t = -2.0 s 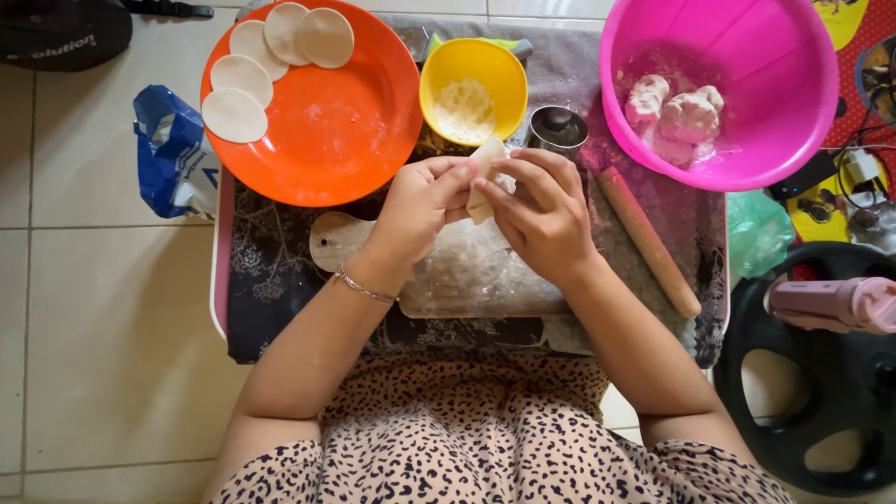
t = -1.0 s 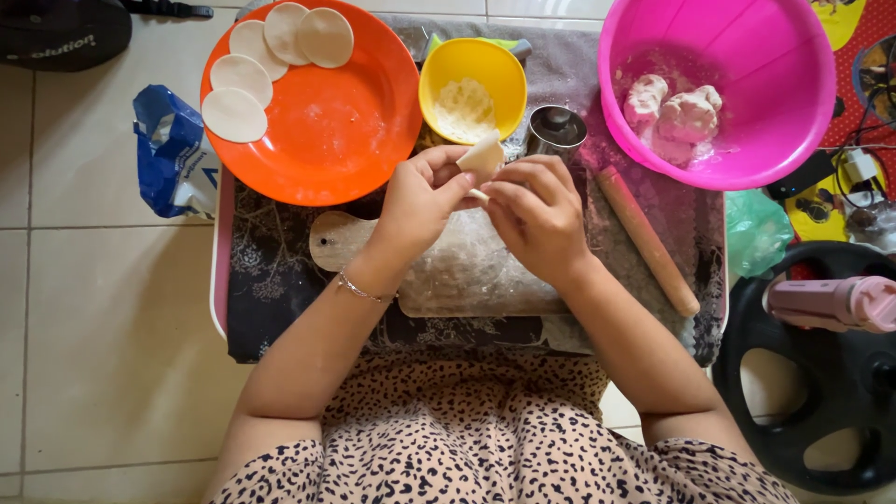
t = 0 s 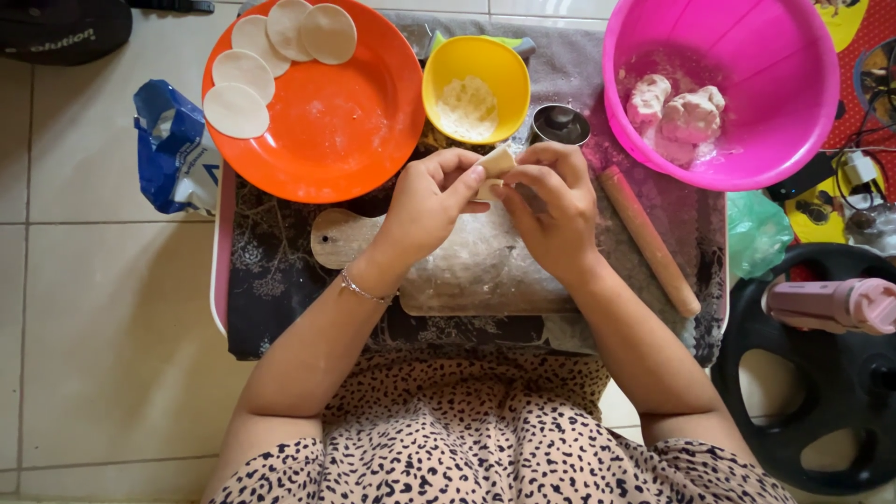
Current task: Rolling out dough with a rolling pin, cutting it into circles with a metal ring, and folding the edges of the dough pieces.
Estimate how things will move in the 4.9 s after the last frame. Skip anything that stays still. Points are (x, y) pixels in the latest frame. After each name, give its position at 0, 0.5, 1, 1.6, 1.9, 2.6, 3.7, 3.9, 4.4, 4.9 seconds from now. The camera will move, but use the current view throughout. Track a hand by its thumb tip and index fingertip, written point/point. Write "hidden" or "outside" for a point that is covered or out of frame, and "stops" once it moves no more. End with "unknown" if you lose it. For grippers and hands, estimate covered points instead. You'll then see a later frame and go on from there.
small piece of white dough: (494, 169) (500, 185) (513, 185) (517, 193) (519, 192) (517, 189) (524, 196) (527, 194) (520, 205) (515, 206)
left hand: (480, 168)/(493, 161) (486, 180)/(495, 171) (492, 180)/(493, 163) (510, 200)/(507, 187) (511, 199)/(508, 179) (501, 184)/(504, 178) (498, 201)/(508, 201) (506, 200)/(504, 197) (503, 208)/(501, 200) (510, 208)/(512, 189)
right hand: (495, 183)/(505, 175) (510, 192)/(516, 157) (498, 202)/(505, 167) (511, 186)/(518, 217) (513, 182)/(524, 222) (517, 193)/(524, 218) (517, 205)/(528, 237) (511, 201)/(530, 236) (561, 163)/(522, 222) (530, 191)/(513, 221)

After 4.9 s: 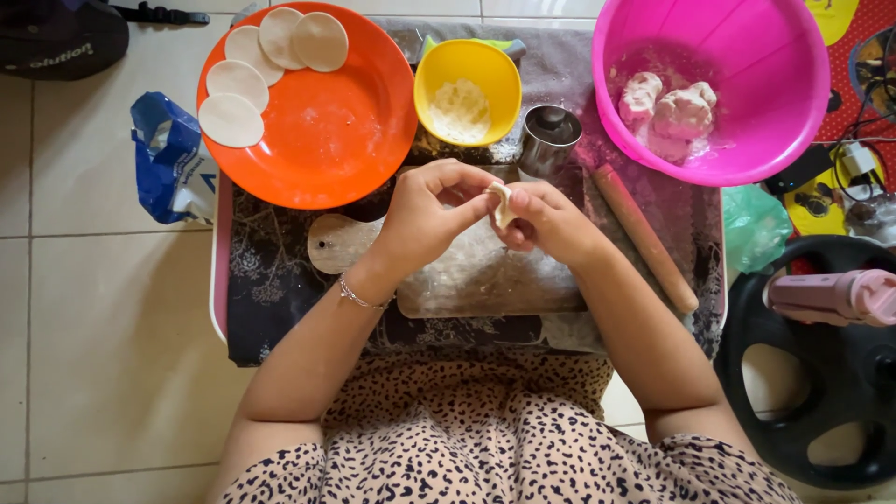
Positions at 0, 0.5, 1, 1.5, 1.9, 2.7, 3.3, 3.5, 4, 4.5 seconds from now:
small piece of white dough: (501, 203) (514, 191) (475, 161) (491, 190) (501, 192) (485, 177) (491, 175) (501, 162) (485, 192) (495, 193)
metal ring cutter: (550, 134) (550, 134) (550, 134) (550, 134) (550, 134) (560, 111) (567, 116) stops
left hand: (495, 204)/(496, 185) (510, 209)/(505, 172) (478, 175)/(467, 156) (482, 182)/(484, 181) (495, 187)/(493, 178) (476, 174)/(478, 158) (486, 181)/(465, 154) (489, 177)/(477, 147) (489, 198)/(490, 173) (489, 201)/(489, 182)
right hand: (515, 187)/(501, 218) (511, 177)/(528, 231) (547, 149)/(509, 209) (481, 213)/(508, 188) (490, 198)/(517, 210) (544, 139)/(554, 133) (493, 189)/(510, 215) (505, 178)/(521, 197) (476, 221)/(509, 203) (479, 224)/(517, 211)

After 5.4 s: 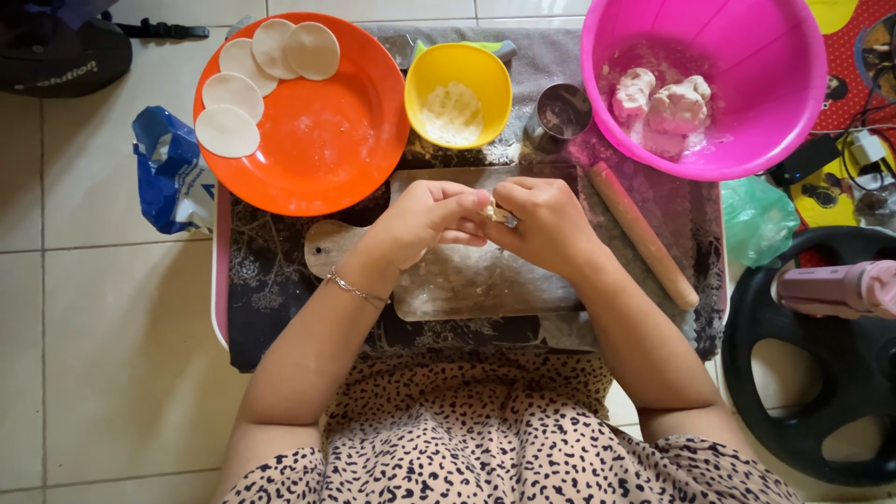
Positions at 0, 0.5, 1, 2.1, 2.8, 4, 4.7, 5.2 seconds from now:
small piece of white dough: (496, 213) (487, 207) (488, 202) (487, 199) (497, 184) (459, 176) (448, 187) (552, 176)
left hand: (482, 197)/(486, 206) (481, 208)/(480, 197) (484, 206)/(484, 192) (490, 199)/(486, 188) (475, 175)/(489, 181) (464, 186)/(483, 142) (403, 145)/(450, 167) (384, 175)/(426, 144)
right hand: (486, 220)/(515, 220) (467, 227)/(511, 215) (476, 221)/(511, 214) (477, 219)/(505, 208) (507, 180)/(498, 174) (548, 137)/(485, 151) (487, 185)/(504, 167) (565, 166)/(531, 144)

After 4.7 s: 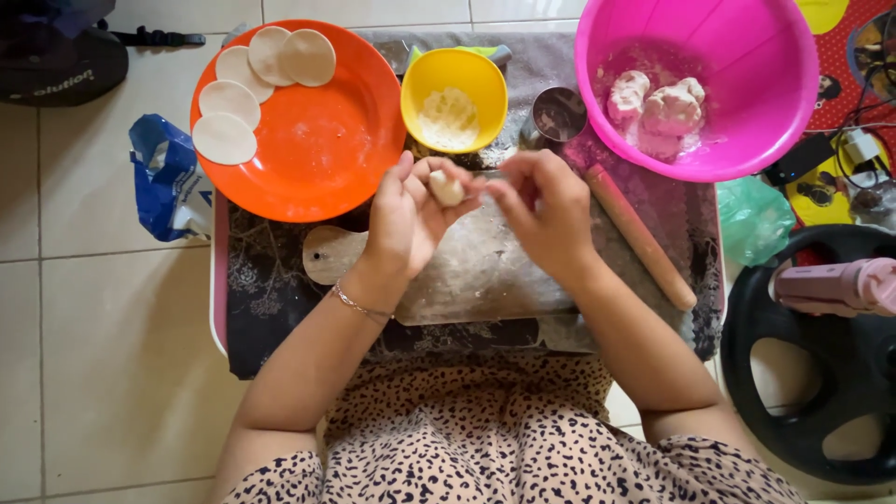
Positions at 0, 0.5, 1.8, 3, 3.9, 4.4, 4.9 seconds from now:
small piece of white dough: (447, 188) (550, 176) hidden hidden hidden (519, 201) (534, 207)
left hand: (401, 146)/(449, 168) (382, 176)/(424, 145) (340, 226)/(385, 220) (354, 225)/(396, 227) (353, 224)/(395, 227) (350, 226)/(391, 223) (355, 226)/(387, 214)
right hand: (486, 186)/(502, 168) (563, 167)/(529, 145) (643, 167)/(604, 225) (514, 144)/(511, 141) (558, 125)/(540, 193) (508, 199)/(502, 187) (592, 159)/(562, 220)

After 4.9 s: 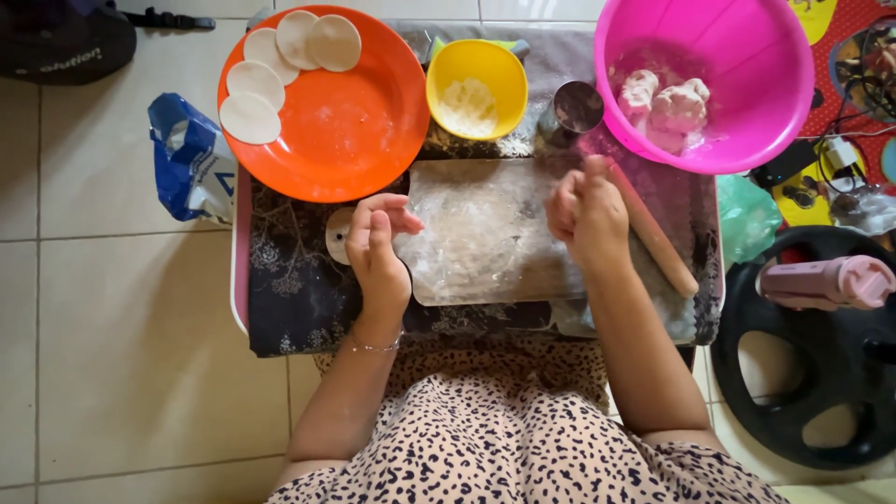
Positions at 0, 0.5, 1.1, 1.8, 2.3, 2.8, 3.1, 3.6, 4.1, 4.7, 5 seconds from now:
small piece of white dough: (545, 199) (561, 205) (585, 222) (532, 223) (515, 221) (495, 219) (483, 233) (476, 235) (468, 241) stops
wooden rolling pin: (647, 227) (647, 227) (647, 227) (647, 227) (647, 227) (647, 227) (630, 220) (575, 220) (470, 229) (472, 230) (470, 238)
left hand: (377, 210)/(405, 200) (376, 212)/(406, 201) (375, 214)/(396, 194) (370, 215)/(399, 198) (372, 215)/(402, 200) (497, 236)/(493, 201) (492, 252)/(482, 225) (477, 254)/(468, 233) (416, 209)/(407, 142) (437, 195)/(407, 136) (438, 212)/(405, 154)
right hand: (603, 153)/(572, 211) (562, 187)/(540, 183) (609, 171)/(578, 231) (536, 211)/(509, 200) (644, 174)/(606, 235) (576, 222)/(520, 200) (611, 234)/(644, 225) (568, 238)/(580, 212) (506, 194)/(505, 174) (505, 190)/(521, 152) (502, 198)/(516, 159)

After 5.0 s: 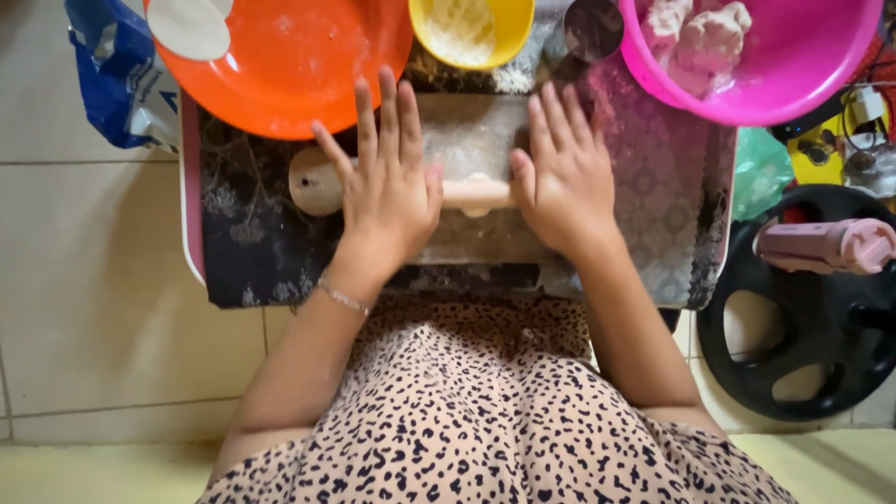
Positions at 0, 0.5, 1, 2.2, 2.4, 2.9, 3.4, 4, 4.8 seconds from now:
small piece of white dough: (476, 196) (476, 196) (476, 196) (476, 196) (476, 196) (476, 196) (485, 215) (484, 192) (484, 192)
wooden rolling pin: (476, 193) (480, 203) (481, 219) (481, 217) (478, 188) (477, 231) (637, 192) (559, 181) (478, 186)
left hand: (440, 157)/(405, 84) (446, 172)/(411, 102) (448, 206)/(412, 141) (450, 194)/(404, 131) (449, 139)/(400, 70) (449, 240)/(410, 173) (484, 193)/(475, 164) (406, 156)/(403, 135) (475, 120)/(430, 49)
right hand: (517, 149)/(537, 99) (517, 162)/(535, 113) (519, 198)/(543, 145) (519, 192)/(541, 136) (514, 136)/(537, 86) (505, 241)/(533, 182) (646, 229)/(659, 194) (572, 199)/(584, 172) (516, 152)/(534, 99)

